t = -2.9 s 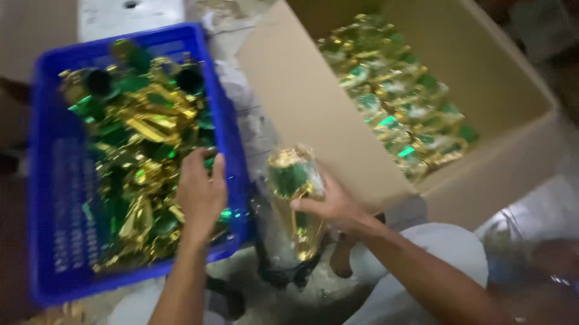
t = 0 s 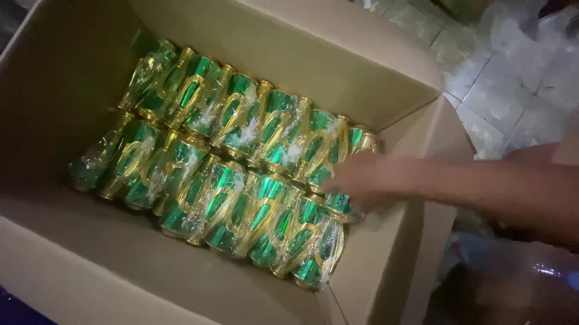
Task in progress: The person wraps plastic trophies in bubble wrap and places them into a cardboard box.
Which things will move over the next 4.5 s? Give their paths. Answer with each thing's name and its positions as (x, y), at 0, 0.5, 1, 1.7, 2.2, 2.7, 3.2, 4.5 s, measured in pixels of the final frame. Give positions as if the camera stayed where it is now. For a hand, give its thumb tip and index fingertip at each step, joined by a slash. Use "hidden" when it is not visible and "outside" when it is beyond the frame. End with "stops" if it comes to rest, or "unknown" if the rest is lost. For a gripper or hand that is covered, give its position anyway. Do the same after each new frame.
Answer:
wrapped green and gold trophy: (356, 167) (313, 173) (432, 128) stops
clear plastic wrap bag: hidden hidden hidden (272, 233) (287, 238) (274, 228) (249, 200) (270, 200)
right hand: (359, 209)/(349, 203) (325, 229)/(323, 225) (280, 200)/(286, 197) (298, 207)/(300, 208) (285, 227)/(287, 220) (278, 213)/(283, 213) (273, 184)/(280, 190) (232, 197)/(254, 143)

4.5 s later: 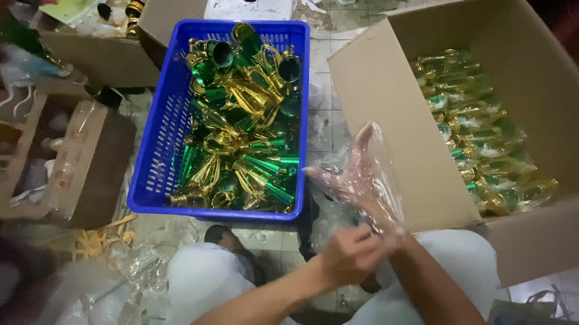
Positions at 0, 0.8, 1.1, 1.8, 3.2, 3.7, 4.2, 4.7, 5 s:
clear plastic wrap bag: (362, 185) (342, 166) (347, 157) (294, 166) (167, 124) (124, 115) (162, 115) (149, 117) (163, 114)
green and gold trophy cup: hidden hidden hidden hidden (260, 96) (250, 82) (225, 169) (210, 163) (221, 160)
left hand: (386, 247)/(400, 241) (296, 147)/(301, 161) (287, 140)/(296, 152) (309, 176)/(295, 165) (149, 150)/(155, 151) (141, 142)/(146, 143) (169, 141)/(181, 145) (158, 140)/(171, 147) (169, 140)/(184, 144)
right hand: (321, 172)/(361, 135) (310, 208)/(349, 128) (352, 173)/(384, 128) (303, 177)/(302, 158) (256, 86)/(246, 59) (248, 89)/(247, 52) (226, 185)/(218, 132) (248, 80)/(247, 85) (249, 72)/(255, 65)

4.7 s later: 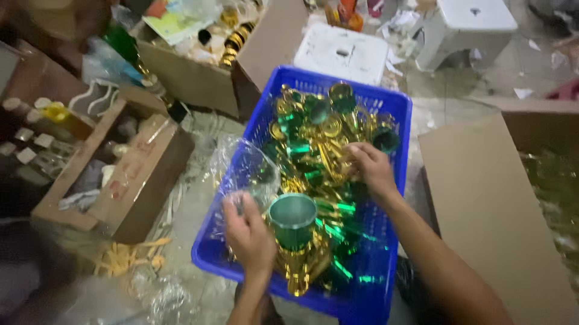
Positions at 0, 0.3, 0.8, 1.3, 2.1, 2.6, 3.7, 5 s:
clear plastic wrap bag: (242, 172) (256, 170) (258, 171) (308, 178) (349, 194) (348, 195) (357, 210) (400, 242)
green and gold trophy cup: (295, 239) (306, 238) (304, 236) (357, 260) (407, 289) (406, 281) (507, 230) (394, 252)
round gold trophy lid: (331, 126) (331, 126) (337, 125) (438, 232) (469, 276) (452, 255) outside (406, 237)
left hand: (249, 202)/(255, 208) (257, 202)/(268, 207) (258, 199)/(266, 205) (323, 204)/(328, 206) (366, 221)/(365, 229) (364, 214)/(364, 219) (395, 241)/(384, 250) (397, 253)/(397, 247)
right hand: (350, 154)/(342, 155) (336, 134)/(341, 126) (338, 130)/(340, 134) (450, 219)/(439, 197) (450, 294)/(445, 260) (417, 278)/(430, 233) (495, 230)/outside (379, 263)/(404, 235)

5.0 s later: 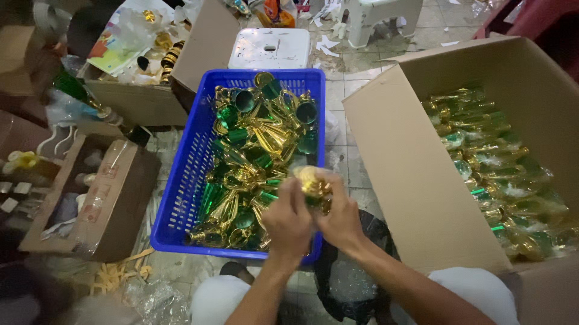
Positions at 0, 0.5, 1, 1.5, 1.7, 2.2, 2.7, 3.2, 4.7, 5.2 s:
clear plastic wrap bag: (309, 185) (328, 175) (295, 183) (302, 188) (303, 190) (302, 196) (305, 181) (359, 218) (370, 219) (360, 223)
green and gold trophy cup: (312, 197) (319, 170) (294, 190) (295, 193) (295, 195) (294, 198) (305, 193) (355, 212) (367, 225) (358, 230)
round gold trophy lid: (310, 179) (346, 165) (296, 180) (300, 181) (300, 185) (297, 188) (303, 171) (357, 184) (366, 194) (361, 197)
left hand: (301, 192)/(302, 188) (368, 212)/(349, 200) (315, 184)/(319, 180) (323, 198)/(327, 194) (323, 204)/(327, 195) (327, 215)/(332, 201) (305, 185)/(308, 180) (357, 173)/(360, 169) (334, 224)/(333, 224) (327, 210)/(320, 212)
right hand: (304, 210)/(316, 180) (338, 205)/(338, 181) (317, 206)/(321, 196) (309, 202)/(315, 195) (311, 200)/(302, 189) (307, 201)/(302, 199) (315, 215)/(306, 188) (362, 212)/(398, 184) (426, 219)/(434, 238) (418, 232)/(416, 231)

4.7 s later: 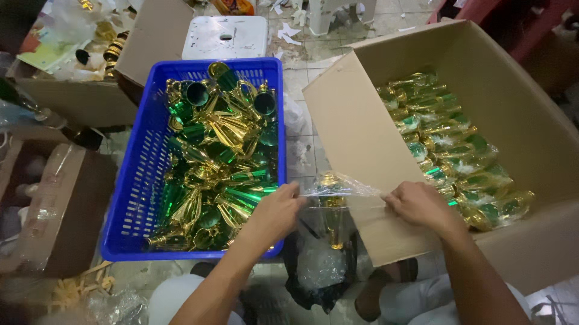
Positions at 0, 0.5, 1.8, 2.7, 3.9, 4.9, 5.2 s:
clear plastic wrap bag: (335, 206) (324, 211) (317, 213) (331, 247) (334, 258) (337, 248) (331, 255)
green and gold trophy cup: (332, 212) (322, 218) (316, 225) (335, 263) (338, 267) (339, 256) (332, 266)
left hand: (299, 214)/(299, 214) (291, 200)/(284, 203) (277, 191)/(273, 189) (318, 199)/(318, 200) (351, 225)/(353, 214) (341, 201)/(343, 199) (333, 194)/(341, 199)
right hand: (387, 201)/(395, 219) (379, 215)/(378, 214) (358, 217)/(369, 214) (361, 211)/(359, 236) (346, 209)/(348, 219) (327, 215)/(324, 224) (333, 214)/(332, 226)

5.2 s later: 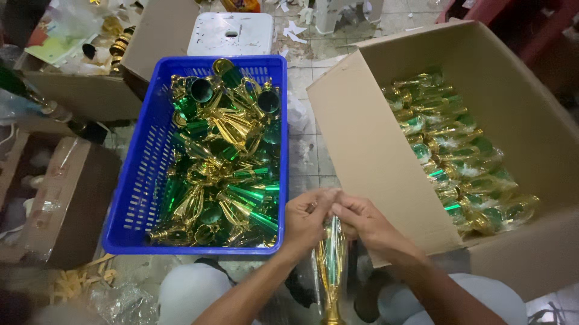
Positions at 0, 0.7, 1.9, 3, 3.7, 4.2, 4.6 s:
clear plastic wrap bag: (330, 253) (324, 241) (321, 241) (325, 230) (328, 236) (321, 226) (325, 233)
green and gold trophy cup: (331, 264) (329, 250) (314, 243) (331, 237) (330, 245) (319, 230) (328, 242)
left hand: (334, 192)/(342, 197) (321, 212)/(317, 191) (327, 223)/(323, 227) (312, 219)/(313, 218) (328, 232)/(325, 223) (323, 225)/(321, 221) (323, 217)/(324, 221)
right hand: (333, 212)/(332, 223) (336, 203)/(329, 215) (326, 229)/(319, 236) (319, 218)/(319, 227) (323, 214)/(310, 203) (318, 217)/(305, 202) (320, 219)/(305, 199)

